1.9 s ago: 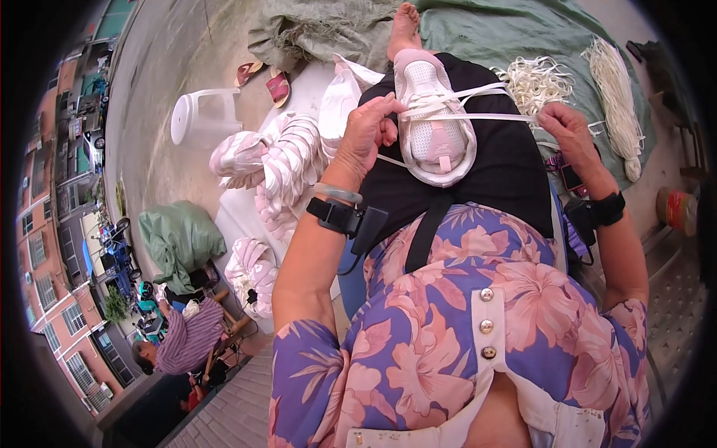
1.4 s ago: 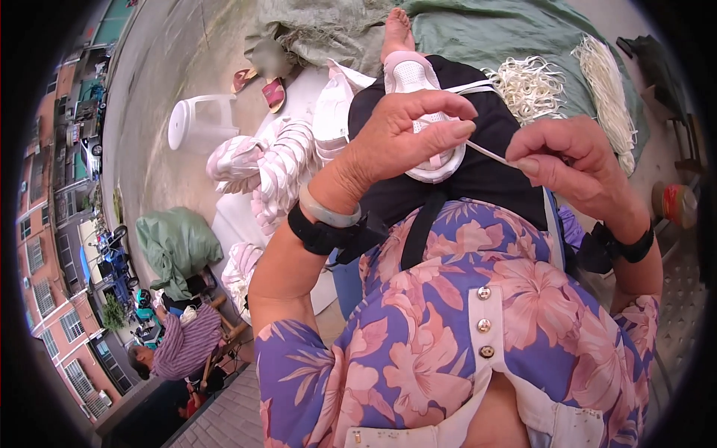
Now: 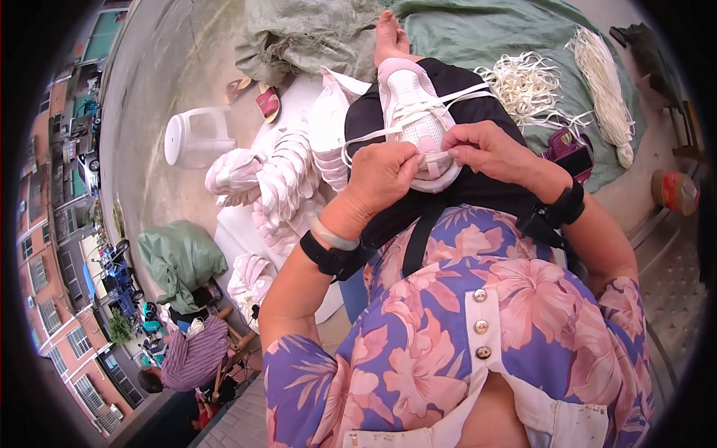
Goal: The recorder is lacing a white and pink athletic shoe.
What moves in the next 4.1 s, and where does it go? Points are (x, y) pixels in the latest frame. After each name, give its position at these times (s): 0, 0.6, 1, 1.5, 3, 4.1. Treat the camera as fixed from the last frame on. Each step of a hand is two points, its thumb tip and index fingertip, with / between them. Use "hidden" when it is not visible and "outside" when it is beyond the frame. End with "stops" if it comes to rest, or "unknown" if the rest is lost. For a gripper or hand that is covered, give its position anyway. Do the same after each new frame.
left hand: (418, 158)/(417, 157) (434, 160)/(439, 165) (432, 163)/(433, 158) (410, 147)/(405, 138) (414, 132)/(412, 128) (417, 133)/(414, 126)
right hand: (450, 155)/(450, 158) (438, 158)/(440, 154) (443, 154)/(442, 151) (441, 139)/(439, 112) (442, 130)/(437, 118) (437, 122)/(435, 112)

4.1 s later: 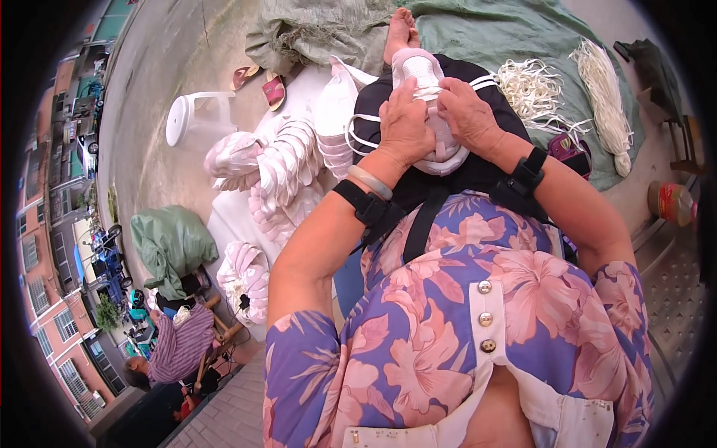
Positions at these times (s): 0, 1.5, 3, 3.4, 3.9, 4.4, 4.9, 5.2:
white shoelace: (427, 93) (438, 104) (441, 99) (426, 108) (430, 101) (422, 100) (426, 104) (426, 107)
left hand: (423, 121)/(420, 114) (409, 127)/(414, 122) (422, 120)/(421, 117) (268, 203)/(265, 209) (402, 119)/(406, 99) (417, 137)/(423, 113) (411, 121)/(406, 114) (394, 131)/(388, 135)
right hand: (443, 112)/(442, 101) (562, 118)/(560, 114) (459, 117)/(458, 96) (460, 118)/(462, 87) (454, 93)/(457, 88) (435, 93)/(436, 99) (440, 99)/(451, 105) (442, 99)/(448, 100)

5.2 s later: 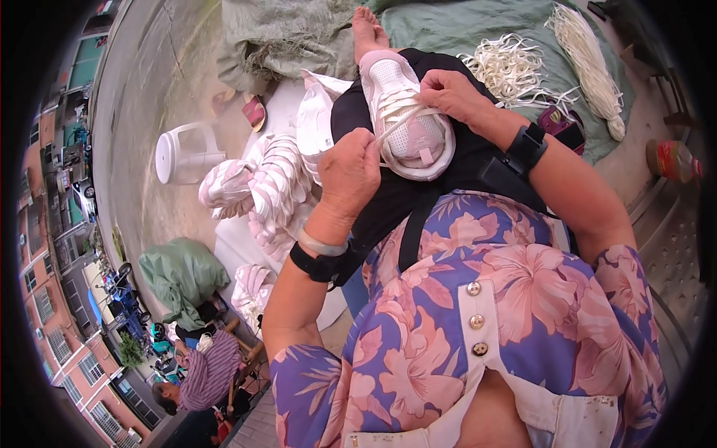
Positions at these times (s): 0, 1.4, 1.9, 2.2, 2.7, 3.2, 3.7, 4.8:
white and pink athletic shoe upper: (407, 114) (409, 114) (407, 114) (410, 106) (389, 106) (407, 117) (404, 119) (399, 121)
white shoelace: (401, 111) (413, 103) (411, 106) (421, 103) (413, 102) (405, 97) (400, 99) (393, 101)
left hand: (372, 144)/(367, 148) (381, 126)/(379, 122) (383, 132)/(381, 129) (414, 126)/(413, 116) (452, 126)/(448, 124) (395, 97)/(394, 93) (387, 91)/(388, 90) (380, 92)/(383, 91)

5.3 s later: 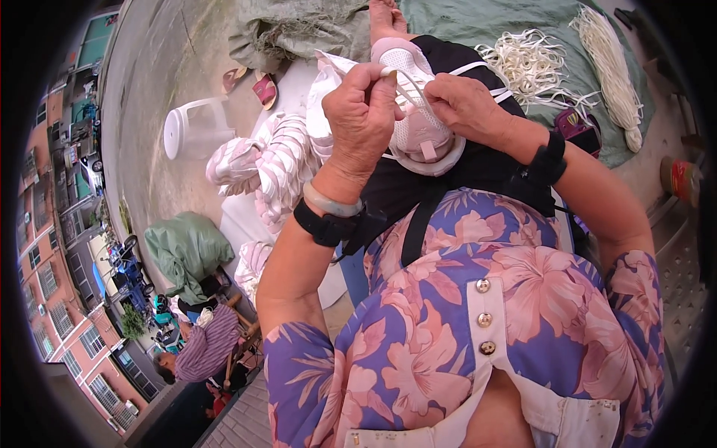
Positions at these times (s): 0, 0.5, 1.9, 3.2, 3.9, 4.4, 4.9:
white shoelace: (411, 90) (417, 96) (414, 97) (413, 104) stops
left hand: (391, 76)/(395, 79) (399, 124)/(397, 115) (313, 160)/(304, 146) (310, 164)/(311, 158) (280, 188)/(281, 182) (252, 195)/(251, 190) (222, 176)/(226, 176)
right hand: (431, 104)/(433, 102) (434, 105)/(432, 100) (471, 69)/(467, 77) (577, 99)/(572, 89) (556, 128)/(551, 111) (504, 108)/(499, 101) (638, 87)/(635, 82)

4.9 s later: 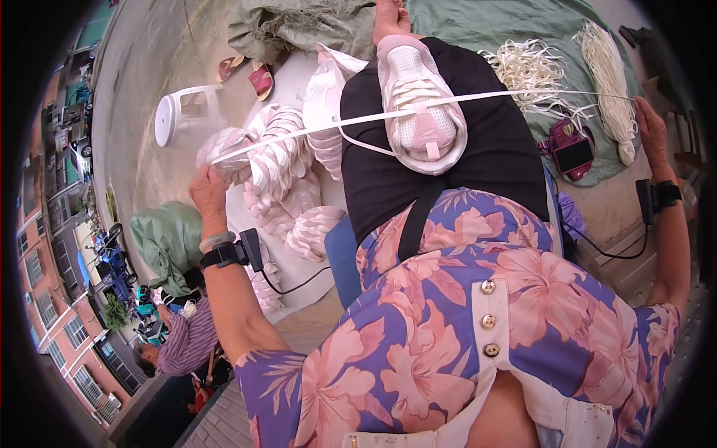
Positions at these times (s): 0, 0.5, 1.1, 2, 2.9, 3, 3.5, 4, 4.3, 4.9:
white and pink athletic shoe upper: (420, 105) (423, 103) (424, 103) (429, 103) (415, 99) (413, 97) (414, 97) (412, 89) (411, 89) (425, 101)
white shoelace: (417, 104) (421, 100) (422, 96) (425, 95) (408, 95) (411, 94) (401, 96) (397, 90) (396, 91) (424, 94)
left hand: (214, 164)/(218, 165) (391, 135)/(391, 146) (376, 107)/(381, 113) (390, 106)/(391, 110) (399, 105)/(393, 109) (401, 104)/(398, 106) (398, 109)/(384, 107) (409, 124)/(402, 108) (399, 120)/(403, 99) (400, 126)/(401, 108)
right hand: (637, 104)/(635, 98) (473, 103)/(469, 112) (463, 88)/(460, 87) (461, 95)/(466, 91) (428, 121)/(424, 113) (428, 118)/(426, 110) (424, 116)/(419, 105) (418, 112)/(415, 102) (415, 114)/(411, 104) (537, 134)/(539, 133)

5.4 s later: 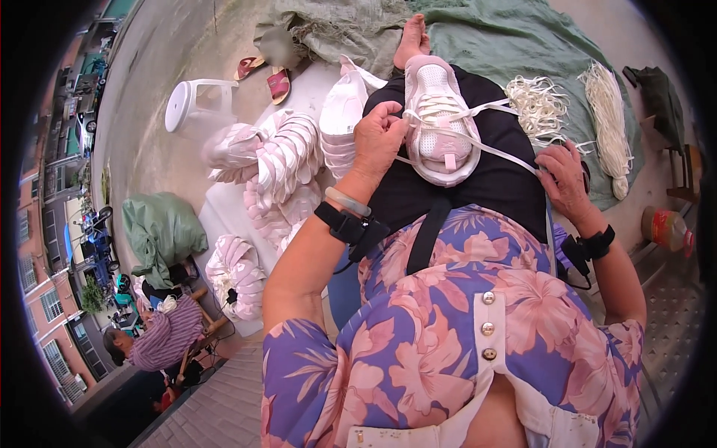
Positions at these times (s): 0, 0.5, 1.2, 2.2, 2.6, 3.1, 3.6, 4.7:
white and pink athletic shoe upper: (440, 121) (440, 121) (445, 103) (440, 121) (440, 121) (442, 121) (441, 121) (434, 122)
white shoelace: (439, 114) (441, 117) (464, 111) (439, 119) (440, 118) (442, 121) (444, 122) (436, 123)
left hand: (407, 119)/(402, 112) (414, 112)/(416, 123) (451, 129)/(449, 123) (298, 213)/(295, 212) (377, 159)/(374, 141) (396, 164)/(393, 159) (388, 189)/(386, 180) (405, 122)/(405, 121)
right hand: (543, 173)/(541, 162) (482, 159)/(482, 133) (461, 135)/(466, 128) (471, 136)/(467, 119) (476, 111)/(477, 108) (477, 109)/(466, 116) (476, 106)/(463, 116) (490, 175)/(500, 178)

